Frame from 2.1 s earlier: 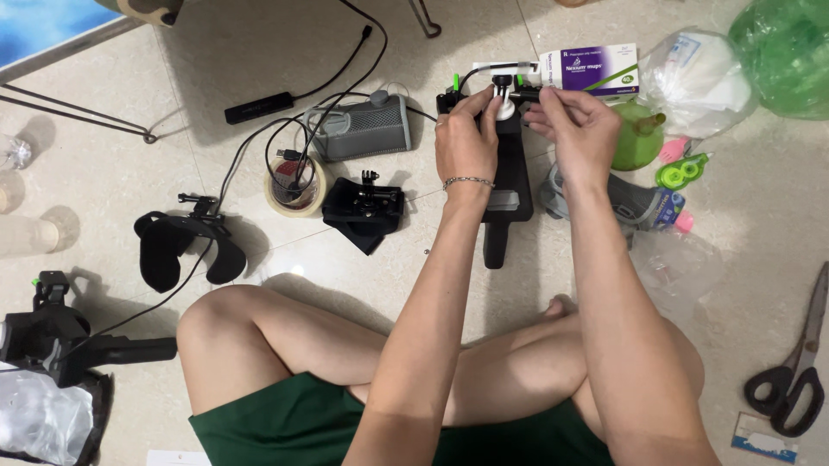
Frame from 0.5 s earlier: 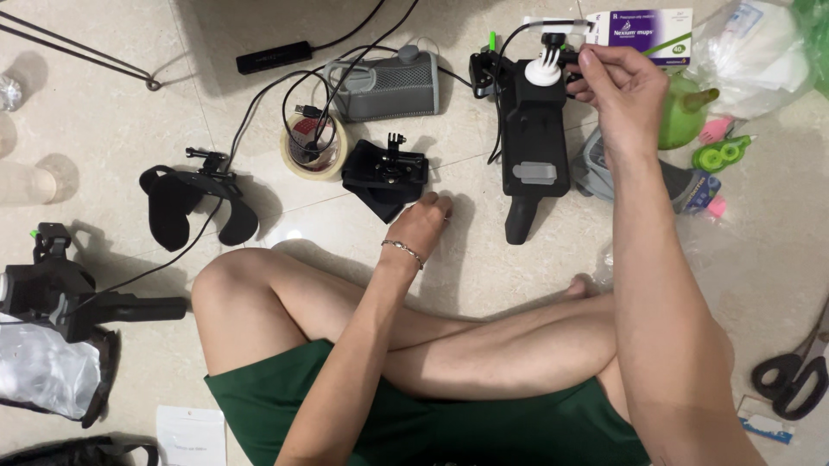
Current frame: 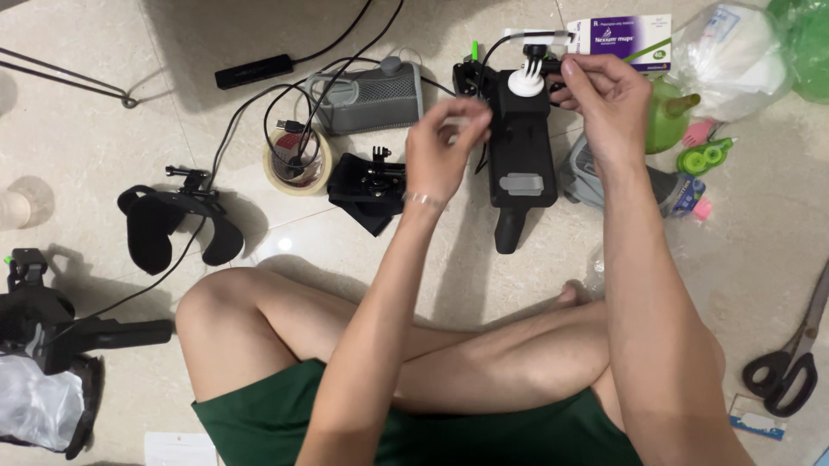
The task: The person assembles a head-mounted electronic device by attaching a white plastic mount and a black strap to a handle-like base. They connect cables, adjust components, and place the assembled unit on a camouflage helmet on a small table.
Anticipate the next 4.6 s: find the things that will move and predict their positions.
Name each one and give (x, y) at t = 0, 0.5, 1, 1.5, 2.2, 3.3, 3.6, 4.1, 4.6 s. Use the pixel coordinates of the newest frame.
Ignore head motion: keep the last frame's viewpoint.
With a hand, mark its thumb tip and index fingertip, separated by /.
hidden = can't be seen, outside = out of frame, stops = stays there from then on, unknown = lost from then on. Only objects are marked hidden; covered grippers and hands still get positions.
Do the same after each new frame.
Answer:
left hand: (486, 121)/(481, 112) (512, 66)/(506, 58) (505, 70)/(505, 63) (511, 67)/(506, 62) (510, 70)/(508, 58) (511, 71)/(508, 57) (523, 79)/(512, 57) stops
right hand: (568, 66)/(566, 60) (567, 65)/(562, 51) (565, 76)/(563, 56) (569, 69)/(562, 64) (564, 58)/(559, 68) (572, 66)/(573, 49) (566, 51)/(559, 53) (569, 54)/(558, 60) (575, 49)/(562, 58)

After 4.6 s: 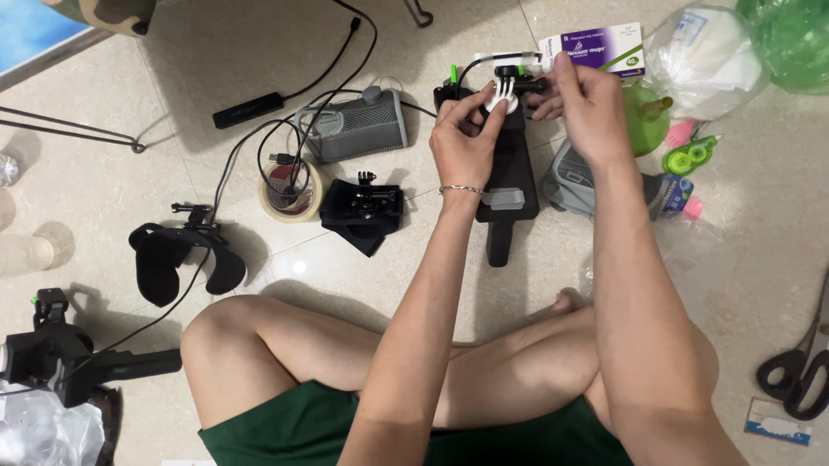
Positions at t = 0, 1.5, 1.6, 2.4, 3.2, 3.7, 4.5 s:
right hand: (549, 69)/(538, 77) (536, 83)/(535, 77) (541, 81)/(537, 87) (540, 97)/(545, 70) (543, 89)/(540, 82) (543, 74)/(532, 92) (550, 72)/(532, 106)

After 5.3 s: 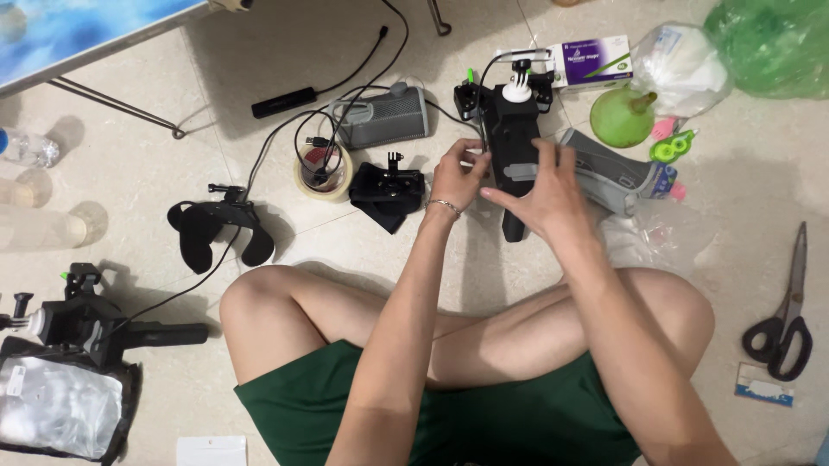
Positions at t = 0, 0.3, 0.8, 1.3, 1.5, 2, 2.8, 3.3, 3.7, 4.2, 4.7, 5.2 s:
black handheld device with white mount: (514, 140) (510, 137) (508, 142) (513, 135) (512, 127) (512, 117) (517, 126) (515, 134) (516, 150) stops
black strap with camera mount: (387, 192) (387, 192) (387, 192) (387, 192) (387, 192) (387, 192) (387, 192) (387, 192) (388, 197) (410, 197) (450, 223) (443, 221)
black thumbscrew: hidden hidden hidden hidden hidden hidden hidden hidden hidden (327, 205) (342, 203) (358, 201)
left hand: (488, 155)/(482, 146) (479, 182)/(474, 165) (468, 192)/(469, 179) (516, 172)/(510, 170) (532, 168)/(520, 156) (536, 157)/(521, 146) (522, 173)/(520, 155) (513, 192)/(511, 153) (338, 229)/(344, 213) (301, 224)/(306, 215) (354, 205)/(360, 198) (359, 211)/(358, 201)
right hand: (490, 194)/(534, 140) (496, 188)/(531, 137) (491, 189)/(518, 152) (534, 145)/(545, 146) (554, 128)/(558, 135) (537, 133)/(542, 128) (544, 164)/(532, 151) (538, 173)/(523, 159) (394, 208)/(400, 179) (401, 183)/(397, 175) (436, 212)/(430, 204) (430, 212)/(428, 190)

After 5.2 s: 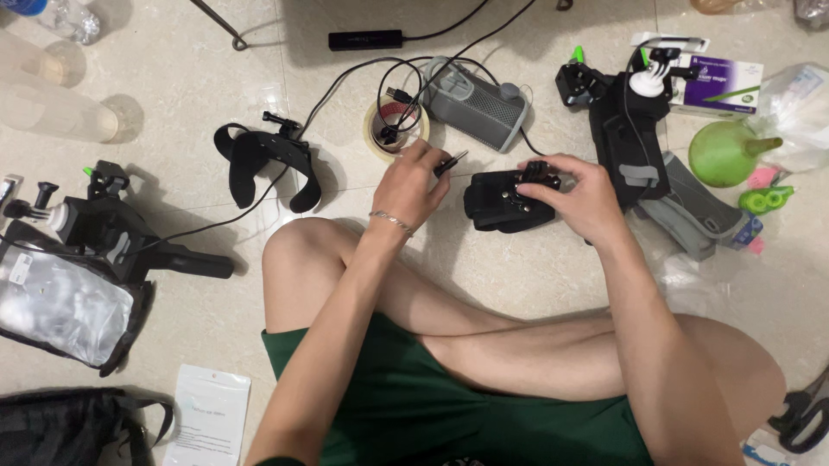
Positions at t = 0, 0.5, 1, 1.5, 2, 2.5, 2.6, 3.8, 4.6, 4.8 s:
black strap with camera mount: (512, 199) (502, 206) (494, 201) (491, 204) (485, 204) (488, 203) (488, 204) (491, 201) (493, 206) (493, 210)
black thumbscrew: (448, 163) (479, 178) (480, 180) (476, 182) (472, 179) (471, 179) (475, 180) (474, 177) (485, 181) (486, 181)
left hand: (443, 173)/(444, 162) (478, 186)/(487, 165) (479, 189)/(487, 171) (488, 195)/(480, 156) (474, 181)/(472, 172) (477, 186)/(467, 162) (470, 177)/(466, 164) (473, 179)/(470, 160) (483, 184)/(484, 175) (484, 184)/(485, 175)
right hand: (524, 192)/(525, 168) (516, 189)/(521, 164) (504, 192)/(509, 172) (500, 193)/(503, 173) (499, 193)/(503, 174) (496, 194)/(501, 174) (495, 194)/(501, 173) (498, 192)/(503, 173) (498, 194)/(501, 176) (497, 195)/(501, 180)

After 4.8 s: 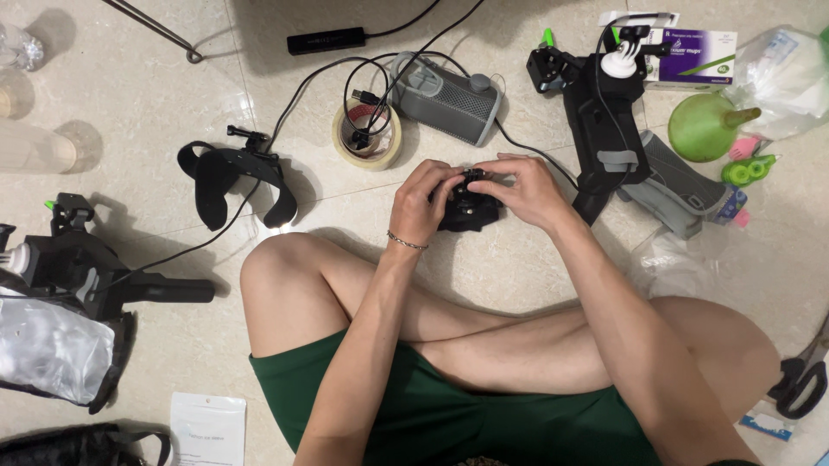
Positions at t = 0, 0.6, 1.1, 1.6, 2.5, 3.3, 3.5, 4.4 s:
black strap with camera mount: (470, 202) (470, 201) (465, 200) (460, 204) (452, 211) outside outside outside
black strap with camera mount: (237, 173) (237, 173) (237, 173) (237, 173) (241, 182) outside outside outside
left hand: (458, 179)/(458, 169) (456, 170)/(449, 169) (454, 173)/(445, 171) (450, 171)/(442, 167) (289, 155)/(263, 138) outside outside outside
right hand: (472, 188)/(475, 171) (472, 186)/(476, 167) (468, 185)/(470, 166) (466, 185)/(469, 167) (467, 197)/(471, 176) outside unknown

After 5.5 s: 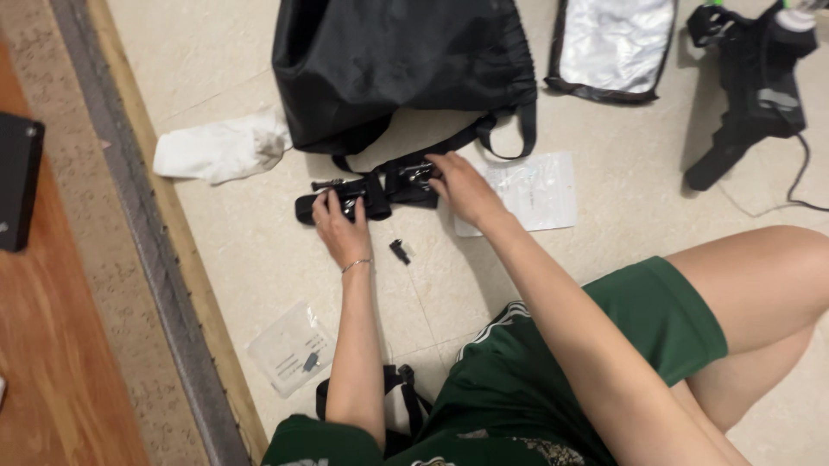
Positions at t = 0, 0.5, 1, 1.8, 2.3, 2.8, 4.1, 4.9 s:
black strap with camera mount: (408, 183) (424, 166) (424, 166) (424, 166) (424, 166) (424, 166) hidden hidden
black strap with camera mount: (339, 203) (347, 187) (332, 188) (332, 188) (332, 188) hidden hidden hidden
white flat packet: (521, 193) (512, 189) (524, 184) (620, 30) (603, 18) stops
black drawstring bag: (402, 65) (402, 65) (414, 1) outside outside outside outside hidden
black-edged clear plastic pouch: (613, 47) (613, 47) (613, 47) (613, 47) outside outside (769, 97) (769, 97)
left hand: (360, 200)/(334, 193) (357, 197)/(315, 178) (403, 85)/(425, 13) (581, 109)/(584, 37) (596, 99)/(614, 53) (691, 101)/(719, 27) outside outside
right hand: (431, 181)/(430, 152) (529, 187)/(587, 152) (567, 187)/(591, 168) (688, 27)/outside (615, 127)/(654, 95) (717, 171)/(723, 147) outside outside

